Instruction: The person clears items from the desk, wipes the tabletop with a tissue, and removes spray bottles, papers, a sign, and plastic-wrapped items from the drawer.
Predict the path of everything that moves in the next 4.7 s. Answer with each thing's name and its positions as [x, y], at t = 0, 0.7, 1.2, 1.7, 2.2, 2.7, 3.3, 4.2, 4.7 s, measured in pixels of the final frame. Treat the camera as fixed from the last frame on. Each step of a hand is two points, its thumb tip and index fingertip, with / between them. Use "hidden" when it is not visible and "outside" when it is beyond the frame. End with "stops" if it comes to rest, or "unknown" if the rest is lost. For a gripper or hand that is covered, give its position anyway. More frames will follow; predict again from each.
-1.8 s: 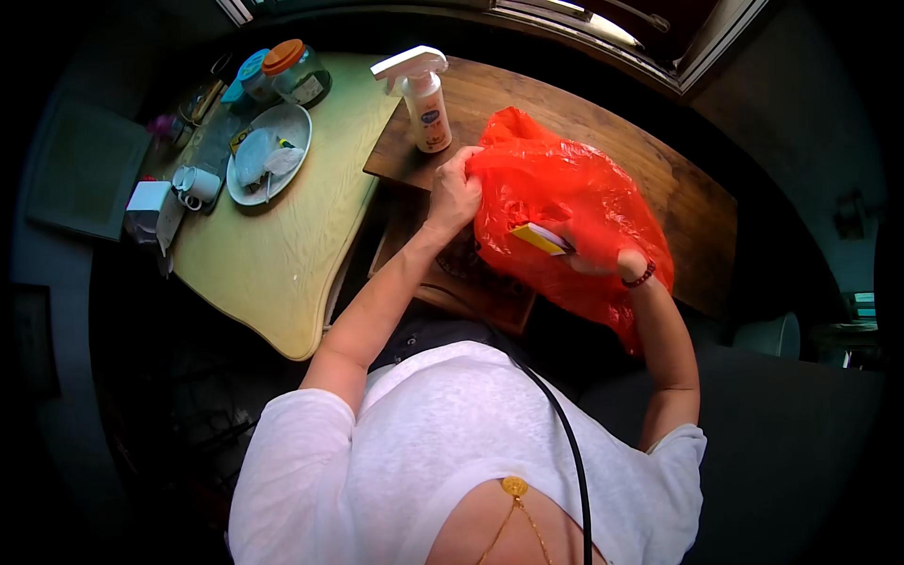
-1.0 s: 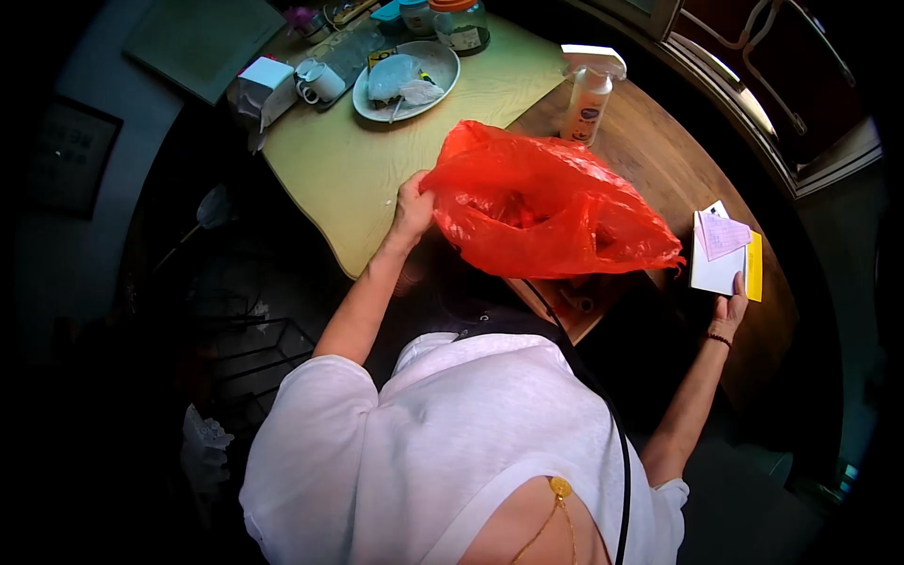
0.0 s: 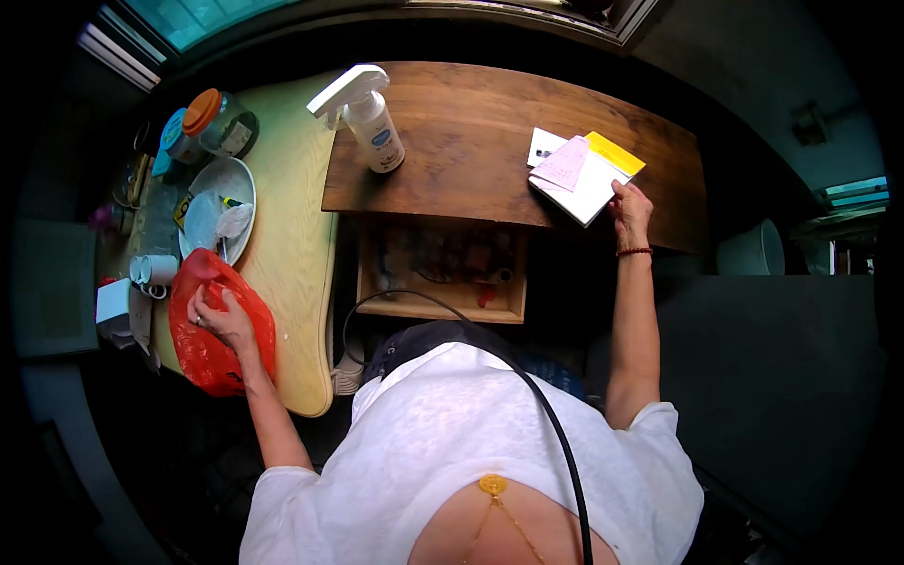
yellow booklet: [589, 179] [497, 114] [462, 160] stops
white notepad with pen and pink slip: [558, 157] [581, 165] stops
white spray bottle in clear wrap: [370, 124] [371, 128] [387, 111] stops
brown sign with Chinese text: hidden hidden hidden [446, 256] [448, 279] [486, 296] [548, 204] [535, 156] [568, 138]
bunch of white and yellow papers: hidden hidden hidden hidden [522, 287] [550, 269] [584, 102] [456, 136] [523, 130]
left hand: [221, 292]/[199, 287] [381, 171]/[346, 142] [406, 141]/[378, 123] [363, 224]/[351, 203] [387, 270]/[384, 263] [417, 276]/[410, 271] [480, 205]/[488, 203] [489, 181]/[498, 178] [498, 171]/[513, 162]
right hand: [613, 180]/[613, 181] [529, 149]/[523, 135] [460, 275]/[460, 269] [475, 271]/[473, 270] [485, 279]/[485, 279] [521, 316]/[520, 309] [606, 187]/[594, 175] [564, 193]/[560, 197] [629, 196]/[622, 187]

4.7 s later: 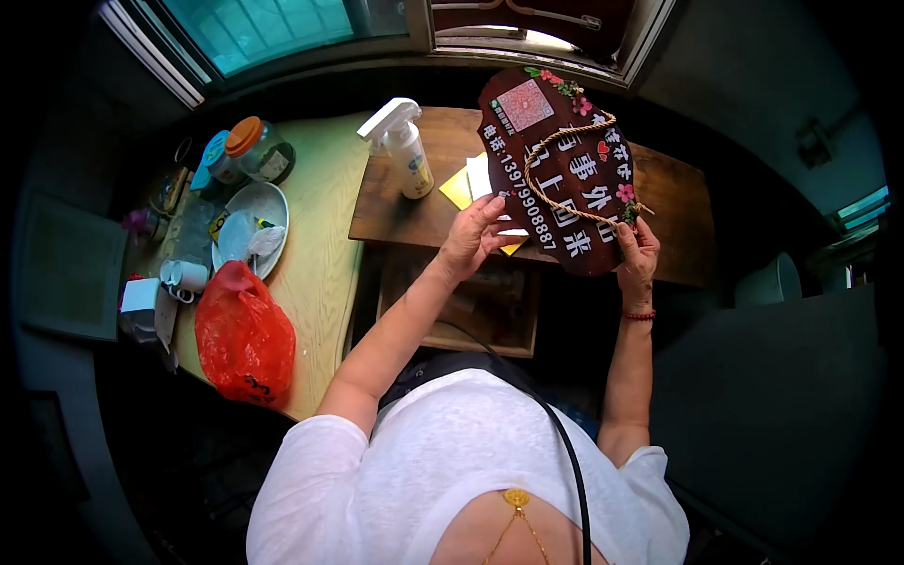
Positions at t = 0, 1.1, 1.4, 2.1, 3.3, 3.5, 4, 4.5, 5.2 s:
white spray bottle in clear wrap: [407, 154] [407, 154] [407, 154] [407, 154] [407, 154] [407, 154] [407, 154] [452, 130] [460, 123]
brown sign with Chinese text: [559, 169] [379, 263] [238, 344] [246, 367] [248, 358] stops
white spray bottle with blue label: hidden hidden hidden hidden [480, 266] [496, 278] [513, 275] [397, 159] [380, 155]
left hand: [499, 202]/[515, 195] [346, 298]/[341, 281] [236, 372]/[234, 361] [249, 341]/[239, 344] [368, 274]/[369, 275] [415, 269]/[414, 268] [512, 289]/[519, 256] [418, 162]/[400, 148] [377, 136]/[380, 131]
right hand: [622, 223]/[617, 216] [583, 228]/[575, 228] [561, 242]/[553, 241] [537, 285]/[532, 287] [499, 268]/[504, 257] [498, 279]/[508, 283] [521, 260]/[534, 261] [442, 166]/[455, 140] [470, 161]/[478, 134]

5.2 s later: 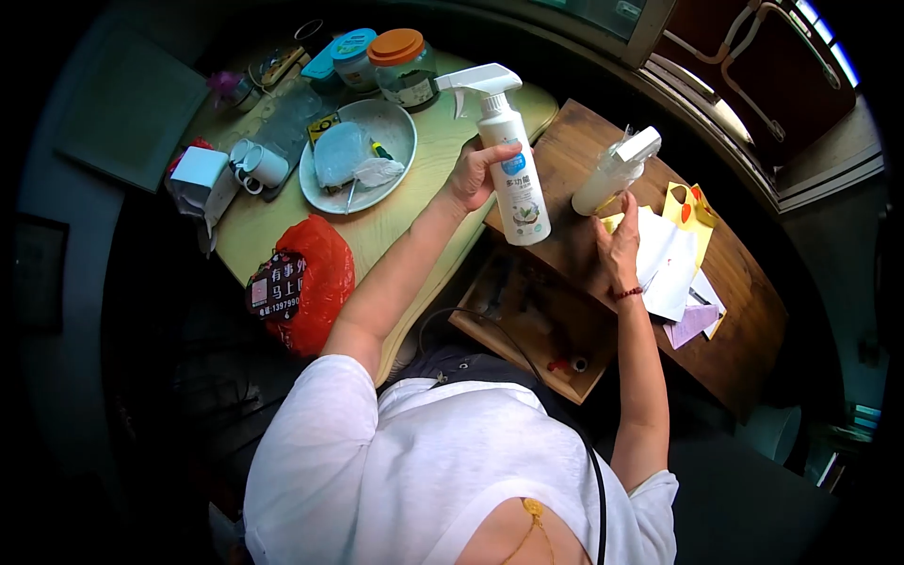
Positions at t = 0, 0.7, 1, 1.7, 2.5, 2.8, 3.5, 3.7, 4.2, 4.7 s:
white spray bottle with blue label: [510, 164] [496, 200] [491, 203] [505, 201] [524, 200] [517, 199] [468, 210] [455, 213] [462, 185] [435, 221]
left hand: [516, 148]/[522, 139] [483, 153]/[503, 163] [477, 155]/[499, 166] [498, 148]/[520, 167] [521, 143]/[545, 164] [513, 141]/[537, 163] [453, 153]/[478, 170] [441, 162]/[462, 179] [468, 157]/[470, 148] [451, 219]/[437, 191]
right hand: [600, 216]/[625, 193] [709, 329]/[718, 330] [711, 329]/[719, 330] [708, 331]/[719, 331] [704, 329]/[716, 330] [704, 328]/[717, 330] [704, 326]/[716, 327] [705, 326]/[715, 327] [705, 328]/[717, 329] [593, 179]/[618, 154]

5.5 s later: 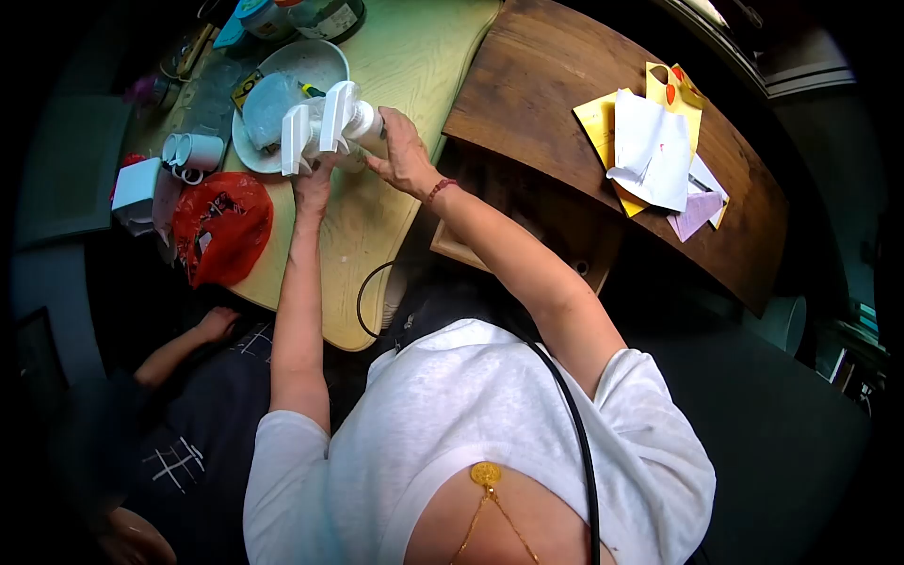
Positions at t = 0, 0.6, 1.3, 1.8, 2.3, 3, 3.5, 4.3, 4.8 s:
white spray bottle with blue label: [305, 141] [322, 150] stops
clear packet of colorful hair ties: hidden hidden [537, 245] [571, 240] [591, 250] [583, 263] [593, 272] [608, 263] [601, 262]
left hand: [336, 154]/[317, 135] [353, 221]/[341, 208] [514, 256]/[510, 230] [549, 257]/[545, 251] [568, 262]/[567, 262] [579, 264]/[579, 249] [582, 275]/[583, 265] [595, 280]/[588, 255] [584, 287]/[582, 257]
right hand: [374, 152]/[382, 113] [519, 188]/[519, 181] [562, 245]/[553, 238] [613, 225]/[586, 220] [599, 264]/[589, 248] [594, 281]/[590, 274] [620, 265]/[614, 245] [661, 257]/[631, 243] [633, 263]/[621, 249]

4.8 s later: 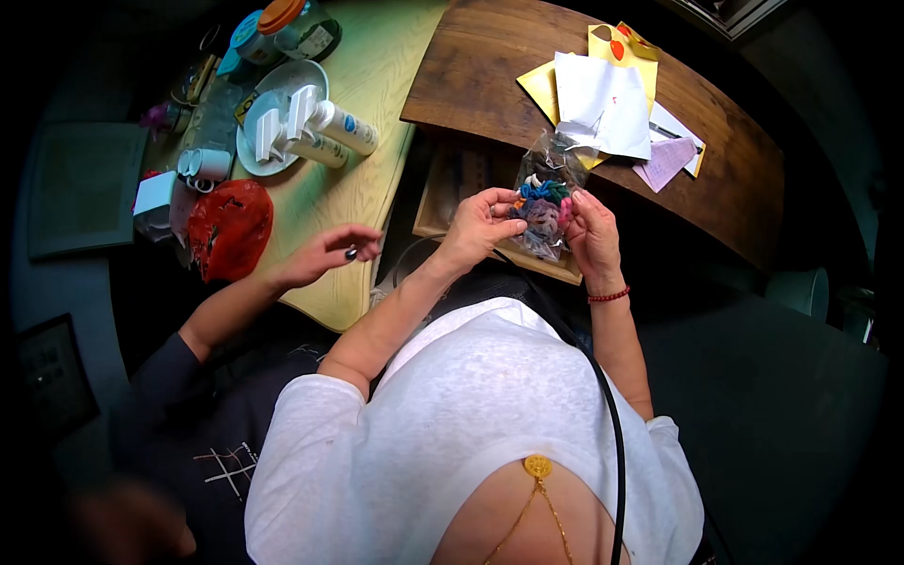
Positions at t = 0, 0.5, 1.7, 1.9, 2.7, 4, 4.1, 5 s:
clear packet of colorful hair ties: [544, 199] [488, 169] hidden hidden hidden hidden hidden hidden
blue receipt book: hidden hidden [470, 206] [493, 223] [613, 114] stops
left hand: [526, 222]/[523, 197] [474, 204]/[474, 181] [414, 192]/[420, 192] [433, 188]/[439, 188] [471, 197]/[462, 175] [495, 216]/[489, 224] [511, 219]/[511, 219] [506, 233]/[504, 205]
right hand: [579, 197]/[566, 186] [593, 211]/[581, 206] [478, 188]/[479, 191] [509, 219]/[506, 218] [574, 253]/[573, 248] [542, 233]/[515, 245] [556, 228]/[516, 246] [568, 298]/[553, 264]

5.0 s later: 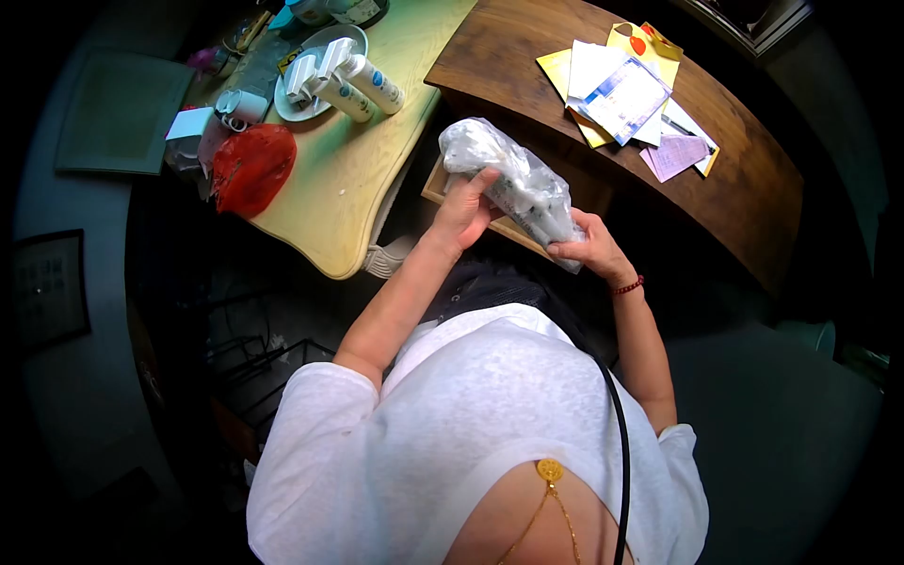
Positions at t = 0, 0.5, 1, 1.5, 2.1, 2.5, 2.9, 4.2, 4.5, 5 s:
bundle wrapped in translucent plastic bag: [513, 186] [445, 174] [388, 161] [336, 172] [323, 168] [328, 169] [315, 164] [305, 165] [282, 161] [257, 167]
left hand: [495, 169]/[501, 151] [414, 155]/[445, 137] [347, 144]/[371, 133] [316, 180]/[328, 180] [319, 183]/[314, 172] [318, 175]/[316, 169] [288, 153]/[286, 150] [286, 170]/[284, 159] [232, 159]/[246, 161] [196, 165]/[211, 167]
right hand: [553, 252]/[543, 219] [510, 221]/[498, 162] [442, 185]/[445, 178] [379, 168]/[386, 161] [324, 179]/[320, 169] [322, 181]/[320, 175] [324, 178]/[320, 164] [324, 166]/[330, 164] [329, 140]/[334, 148] [264, 184]/[256, 176]

